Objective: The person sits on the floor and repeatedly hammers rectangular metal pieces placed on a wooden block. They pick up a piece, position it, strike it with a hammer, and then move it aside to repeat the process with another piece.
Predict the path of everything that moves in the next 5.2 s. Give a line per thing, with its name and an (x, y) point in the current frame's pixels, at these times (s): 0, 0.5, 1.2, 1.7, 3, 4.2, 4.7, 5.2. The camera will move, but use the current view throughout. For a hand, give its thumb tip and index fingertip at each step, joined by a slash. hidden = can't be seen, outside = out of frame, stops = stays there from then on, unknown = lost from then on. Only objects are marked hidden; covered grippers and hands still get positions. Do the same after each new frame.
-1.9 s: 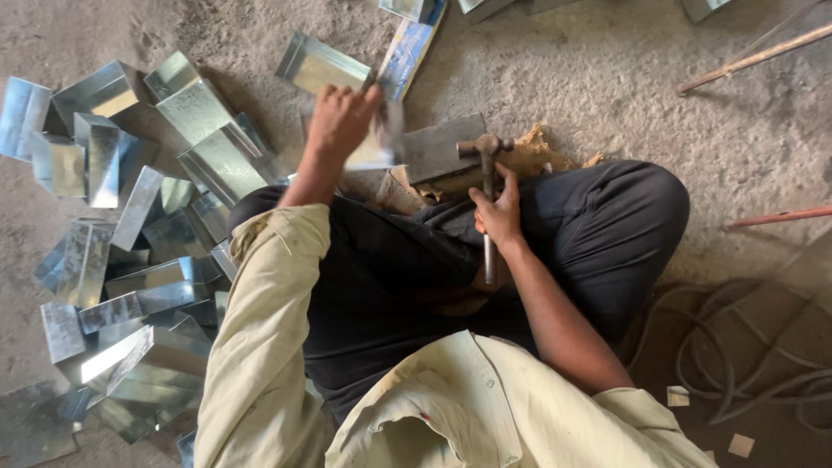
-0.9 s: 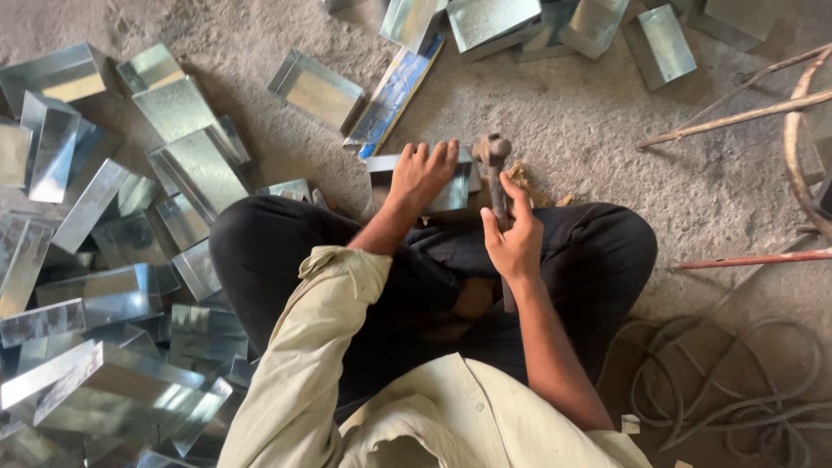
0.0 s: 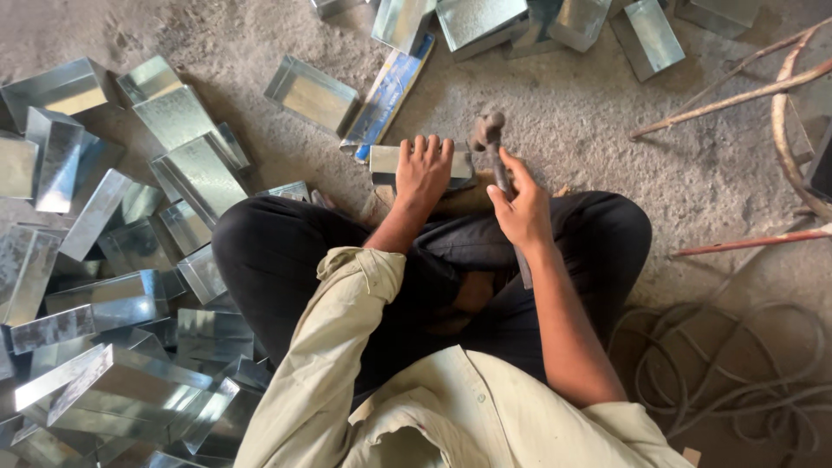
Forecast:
ball-peen hammer: (502, 175) (510, 145) (459, 162) (520, 164) (523, 165) (508, 190) (518, 205) (457, 209)
rectangular sheet-metal tray: (421, 164) (461, 150) (459, 148) (422, 162) (416, 130) (417, 163) (420, 159) (454, 143)
left hand: (441, 153)/(442, 146) (436, 164)/(428, 134) (445, 161)/(429, 131) (437, 154)/(438, 135) (446, 162)/(435, 152) (444, 128)/(428, 151) (432, 124)/(430, 151) (415, 141)/(427, 158)
right hand: (493, 185)/(505, 144) (496, 173)/(523, 124) (452, 179)/(457, 134) (506, 187)/(533, 140) (513, 187)/(534, 157) (502, 194)/(516, 157) (509, 216)/(525, 176) (462, 221)/(468, 182)

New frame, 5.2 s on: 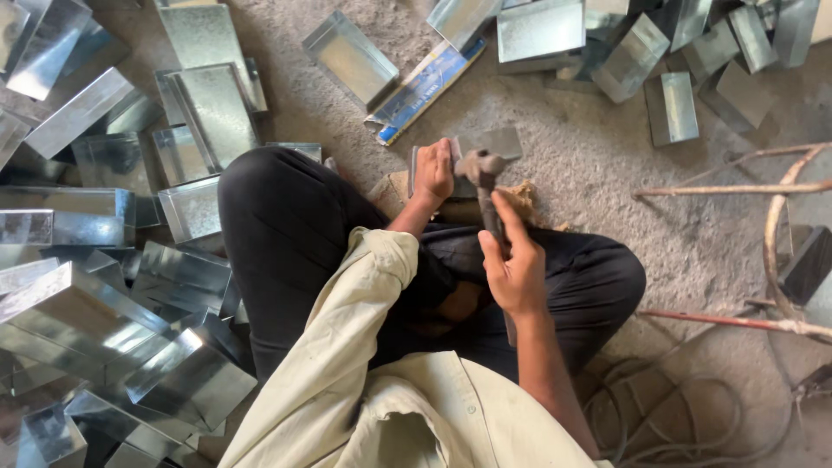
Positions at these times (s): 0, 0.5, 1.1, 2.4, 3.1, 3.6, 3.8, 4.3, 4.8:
ball-peen hammer: (490, 218) (514, 225) (498, 223) (534, 224) (527, 195) (655, 196) (533, 170) (502, 176) (527, 173)
rectangular sheet-metal tray: (481, 153) (441, 136) (440, 200) (449, 173) (442, 169) (488, 163) stops
left hand: (446, 141)/(449, 161) (459, 151)/(446, 151) (457, 178)/(457, 158) (467, 166)/(486, 149) (468, 160)/(469, 155) (461, 168)/(462, 136) (465, 168)/(464, 140) (465, 167)/(466, 141) (467, 167)/(464, 134)
right hand: (491, 232)/(509, 196) (502, 238)/(523, 204) (490, 226)/(510, 200) (525, 227)/(549, 201) (526, 199)/(547, 171) (606, 224)/(680, 186) (516, 185)/(539, 132) (500, 189)/(514, 141) (518, 188)/(541, 143)

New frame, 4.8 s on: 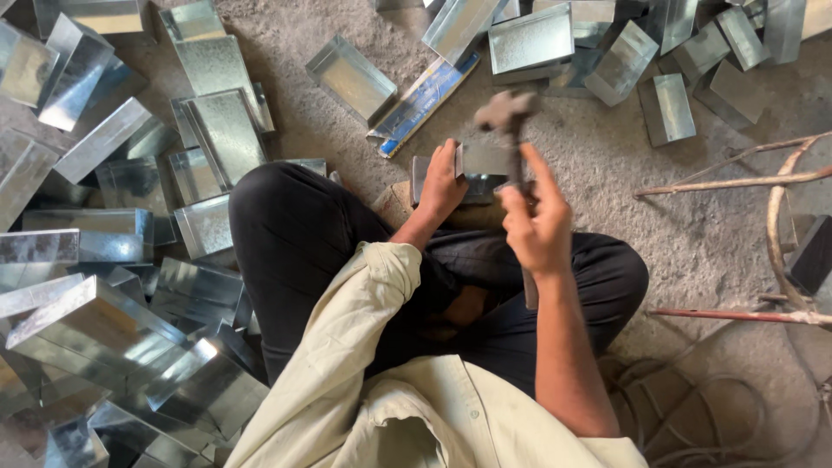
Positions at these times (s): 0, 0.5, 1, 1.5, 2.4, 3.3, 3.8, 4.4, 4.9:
ball-peen hammer: (516, 172) (541, 190) (515, 201) (540, 219) (587, 217) (568, 239) (504, 268) (507, 235) (507, 227)
rectangular sheet-metal tray: (484, 166) (440, 174) (436, 174) (436, 153) (443, 178) (477, 179) (477, 178) (450, 176) (462, 136)
left hand: (463, 171)/(458, 139) (459, 163)/(459, 154) (457, 162)/(458, 156) (471, 202)/(460, 173) (472, 155)/(460, 161) (453, 176)/(450, 166) (447, 163)/(451, 180) (449, 171)/(440, 147) (445, 140)/(421, 130)
right hand: (509, 187)/(528, 142) (522, 208)/(548, 172) (515, 205)/(535, 170) (531, 227)/(557, 196) (562, 249)/(605, 220) (556, 274)/(596, 224) (502, 281)/(515, 247) (494, 238)/(512, 218) (491, 227)/(513, 210)

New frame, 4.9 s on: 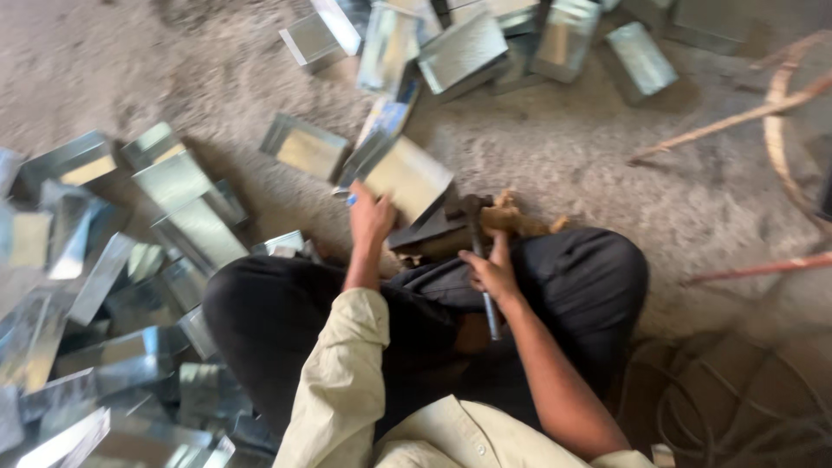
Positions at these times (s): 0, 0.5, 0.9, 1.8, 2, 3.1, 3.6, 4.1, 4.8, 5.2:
ball-peen hammer: (478, 250) (462, 256) (454, 252) (470, 263) (473, 263) (477, 248) (483, 248) (473, 239) (470, 260) (430, 233)
rectangular sheet-metal tray: (306, 147) (299, 155) (302, 159) (423, 246) (414, 250) (415, 238) (404, 229) (399, 225) (438, 210) (440, 206)
left hand: (389, 189)/(367, 186) (323, 184)/(319, 151) (316, 174)/(319, 179) (424, 238)/(422, 212) (405, 240)/(396, 203) (399, 231)/(418, 207) (407, 216)/(419, 192) (409, 216)/(409, 208) (410, 222)/(399, 195) (414, 220)/(397, 192)
right hand: (461, 255)/(481, 230) (446, 257)/(464, 236) (435, 259)/(455, 236) (466, 255)/(472, 231) (463, 269)/(475, 235) (474, 270)/(486, 232) (479, 263)/(489, 224) (470, 255)/(478, 217) (472, 292)/(483, 240) (436, 253)/(431, 210)

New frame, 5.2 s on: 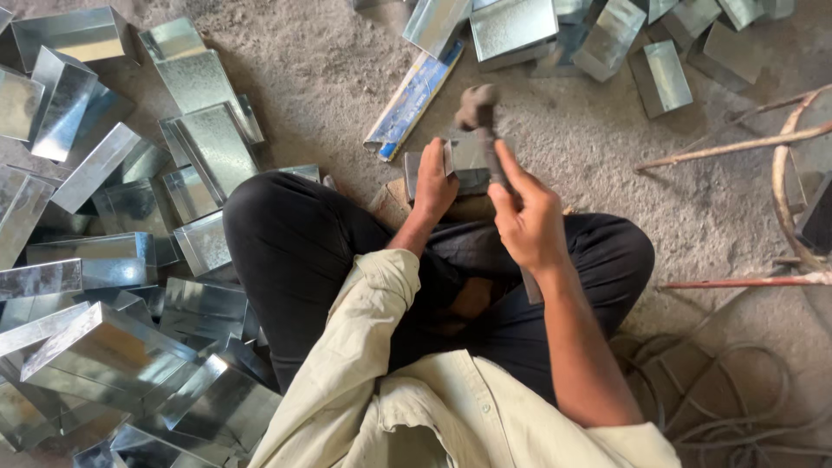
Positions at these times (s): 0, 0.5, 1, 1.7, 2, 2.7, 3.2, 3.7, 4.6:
ball-peen hammer: (495, 166) (520, 176) (535, 185) (511, 203) (514, 198) (598, 204) (535, 224) (538, 219) (493, 199)
rectangular sheet-metal tray: (471, 161) (442, 168) (430, 171) (430, 159) (434, 151) (427, 163) (433, 168) (471, 138) (471, 153)
left hand: (447, 166)/(441, 132) (453, 160)/(456, 148) (443, 158)/(445, 145) (446, 157)/(448, 127) (463, 187)/(445, 170) (448, 142)/(434, 156) (456, 139)/(437, 162) (444, 128)/(440, 155) (435, 142)/(439, 162)
right hand: (496, 188)/(502, 144) (518, 209)/(539, 160) (527, 197)/(547, 163) (506, 216)/(523, 185) (509, 215)/(525, 185) (579, 242)/(619, 209) (523, 242)/(547, 206) (525, 236)/(548, 197) (494, 224)/(502, 189)

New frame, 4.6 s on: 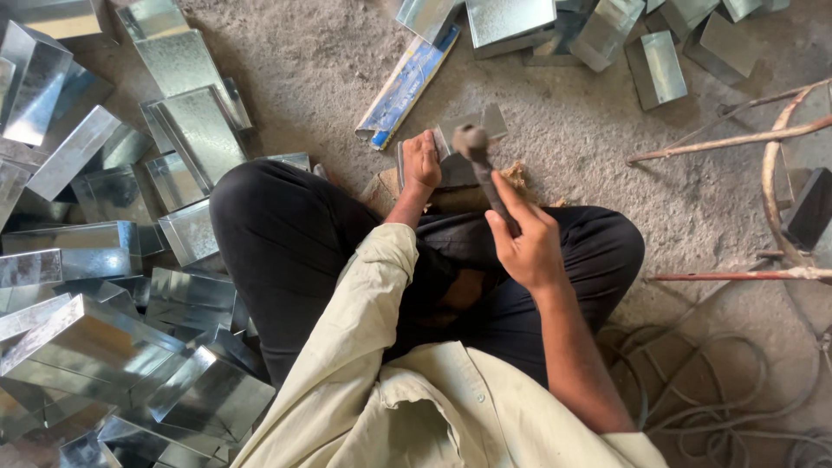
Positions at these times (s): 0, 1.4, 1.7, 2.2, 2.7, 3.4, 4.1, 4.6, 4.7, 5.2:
ball-peen hammer: (490, 189) (514, 181) (587, 184) (521, 192) (545, 162) (490, 163) (554, 183) (521, 209) (546, 212) (586, 207)
rectangular sheet-metal tray: (465, 140) (430, 181) (437, 166) (437, 167) (480, 147) (483, 148) (429, 155) (437, 140) (432, 148) (429, 157)
left hand: (430, 129)/(433, 150) (435, 159)/(454, 141) (462, 156)/(463, 146) (458, 156)/(459, 151) (452, 158)/(448, 126) (457, 159)/(452, 127) (460, 164)/(444, 140) (466, 142)/(449, 155) (461, 126)/(443, 150) (453, 114)/(441, 135)
right hand: (491, 214)/(500, 178) (507, 202)/(522, 170) (568, 214)/(606, 184) (515, 202)/(532, 177) (537, 198)/(569, 156) (489, 180)/(495, 141) (545, 206)/(568, 170) (512, 223)/(529, 198) (534, 230)/(557, 202) (562, 230)/(581, 216)

